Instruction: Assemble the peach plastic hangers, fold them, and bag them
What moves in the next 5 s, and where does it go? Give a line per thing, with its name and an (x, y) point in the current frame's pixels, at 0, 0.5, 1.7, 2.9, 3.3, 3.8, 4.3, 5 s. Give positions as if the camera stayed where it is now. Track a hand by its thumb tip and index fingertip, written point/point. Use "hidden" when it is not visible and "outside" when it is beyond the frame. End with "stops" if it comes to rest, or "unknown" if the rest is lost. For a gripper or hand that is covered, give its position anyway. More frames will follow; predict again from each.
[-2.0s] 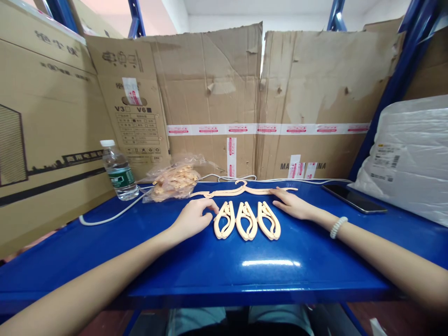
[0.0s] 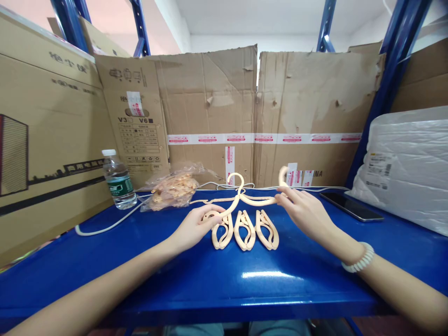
peach folding hanger: (223, 232) (223, 232) (223, 232) (223, 232) (223, 232) (223, 232) (222, 225) (216, 219)
peach folding hanger: (244, 231) (244, 231) (244, 231) (244, 231) (244, 231) (244, 231) (244, 229) (237, 221)
peach folding hanger: (267, 230) (267, 230) (267, 230) (267, 230) (267, 230) (267, 230) (264, 229) (250, 217)
peach folding hanger: (239, 193) (238, 193) (240, 229) (242, 237) (272, 212) (286, 227) (282, 222) (267, 211)
left hand: (222, 215)/(226, 213) (222, 216)/(225, 213) (234, 224)/(230, 214) (237, 231)/(231, 221) (230, 224)/(228, 208) (236, 265)/(246, 234) (247, 293)/(254, 243) unknown
right hand: (283, 202)/(275, 202) (274, 205)/(269, 196) (257, 239)/(241, 224) (261, 244)/(241, 239) (275, 211)/(264, 209) (295, 244)/(278, 224) (279, 273)/(259, 234) (257, 252)/(245, 218)

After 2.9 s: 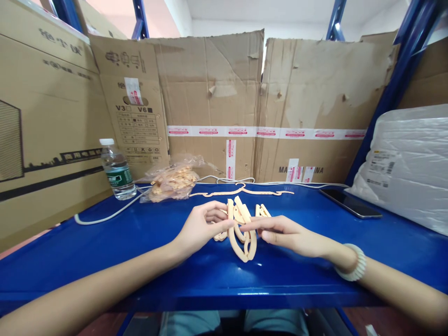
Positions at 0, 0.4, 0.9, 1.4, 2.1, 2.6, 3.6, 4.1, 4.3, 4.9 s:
peach folding hanger: (221, 233) (221, 233) (221, 233) (223, 217) (216, 211) (214, 208) stops
peach folding hanger: (244, 224) (244, 224) (244, 224) (244, 222) (236, 213) (232, 208) stops
peach folding hanger: (263, 213) (263, 213) (263, 213) (264, 222) (250, 211) stops
peach folding hanger: (242, 230) (272, 206) (285, 221) (282, 217) (267, 206) (268, 209) stops
left hand: (237, 223)/(231, 214) (231, 217)/(228, 201) (236, 257)/(246, 227) (246, 283)/(253, 236) unknown
right hand: (262, 237)/(242, 232) (276, 205)/(265, 203) (294, 237)/(277, 218) (278, 265)/(259, 228) (257, 245)/(245, 211) (272, 199)/(268, 197) (271, 205)/(268, 204) (276, 189)/(273, 189) (278, 186)/(273, 185) (271, 192)/(273, 195)

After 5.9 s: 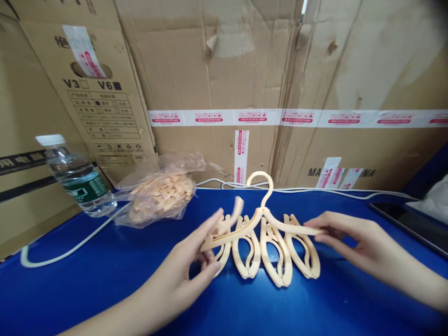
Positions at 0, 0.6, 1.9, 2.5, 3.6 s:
peach folding hanger: (262, 211) (251, 212) (257, 291) (268, 314) (326, 241)
left hand: (219, 258)/(221, 215) (220, 243)/(225, 232) (245, 281)/(243, 263) (243, 286)/(244, 265) (227, 291)/(243, 262)
right hand: (318, 236)/(306, 228) (333, 234)/(313, 221) outside/(267, 295) outside/(276, 313) (358, 272)/(323, 225)

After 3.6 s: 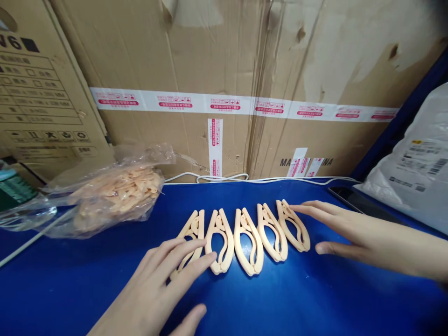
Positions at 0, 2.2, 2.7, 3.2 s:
peach folding hanger: (188, 239) (191, 202) stops
peach folding hanger: (220, 242) (212, 200) stops
peach folding hanger: (293, 226) (269, 195) stops
clear plastic bag: (119, 161) (119, 161) (119, 161) (126, 167)

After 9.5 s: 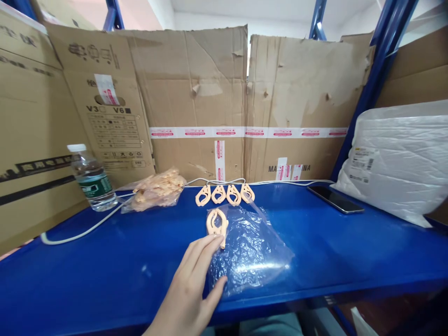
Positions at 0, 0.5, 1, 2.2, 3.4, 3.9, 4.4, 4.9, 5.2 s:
peach folding hanger: (233, 195) (233, 195) (233, 195) (233, 195) hidden (266, 179) (238, 230) (240, 233) (240, 233)
peach folding hanger: (247, 193) (247, 193) (247, 193) (242, 271) (215, 228) stops
left hand: (217, 271)/(226, 240) (216, 271)/(226, 239) (214, 272)/(232, 262) (218, 279)/(216, 234) (217, 283)/(235, 252) (216, 285)/(239, 261) (220, 286)/(233, 248) (221, 287)/(239, 254) (221, 285)/(240, 252)

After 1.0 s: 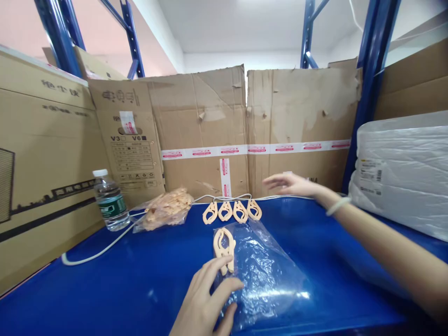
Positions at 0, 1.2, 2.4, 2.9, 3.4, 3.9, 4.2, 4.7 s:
peach folding hanger: (240, 212) (240, 212) hidden (269, 196) (246, 250) (247, 254) stops
peach folding hanger: (254, 210) (252, 290) (224, 246) stops
left hand: (223, 297)/(241, 285) (227, 305)/(223, 254) (226, 310)/(243, 274) (225, 311)/(247, 284) (229, 312)/(240, 269) (230, 314)/(247, 277) (230, 312)/(248, 274) (230, 313)/(241, 270)
right hand: (281, 197)/(268, 190) outside/(260, 328) unknown

